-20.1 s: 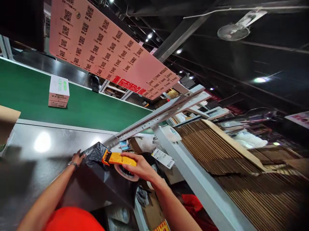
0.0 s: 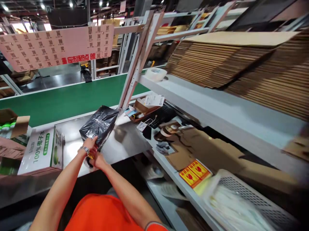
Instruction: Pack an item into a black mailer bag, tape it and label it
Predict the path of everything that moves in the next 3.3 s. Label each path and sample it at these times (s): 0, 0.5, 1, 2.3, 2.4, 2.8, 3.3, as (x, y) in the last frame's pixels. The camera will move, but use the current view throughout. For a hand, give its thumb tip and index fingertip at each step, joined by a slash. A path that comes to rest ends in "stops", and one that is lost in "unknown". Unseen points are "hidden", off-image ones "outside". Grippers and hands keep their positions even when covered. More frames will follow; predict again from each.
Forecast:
black mailer bag package: hidden (102, 128) (109, 127) (117, 151) stops
orange tape dispenser: (90, 158) (129, 142) (131, 128) stops
white shipping label: (154, 100) (154, 100) (154, 100) (154, 100) (157, 102) (128, 116) (108, 152)
right hand: (92, 162)/(89, 156) (130, 146)/(128, 140) (117, 113)/(114, 114) (158, 115)/(160, 113) (159, 104)/(161, 104) (131, 118)/(132, 122) (115, 159)/(111, 158)

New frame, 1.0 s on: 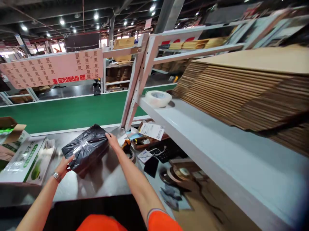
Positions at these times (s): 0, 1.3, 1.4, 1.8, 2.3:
black mailer bag package: (87, 149) (86, 180) stops
white shipping label: (152, 131) (152, 131) (151, 131) (109, 142) (77, 179)
right hand: (107, 133)/(106, 134) (149, 147)/(157, 144) (151, 135)/(158, 134) (111, 144)/(115, 149) (81, 190)/(78, 187)

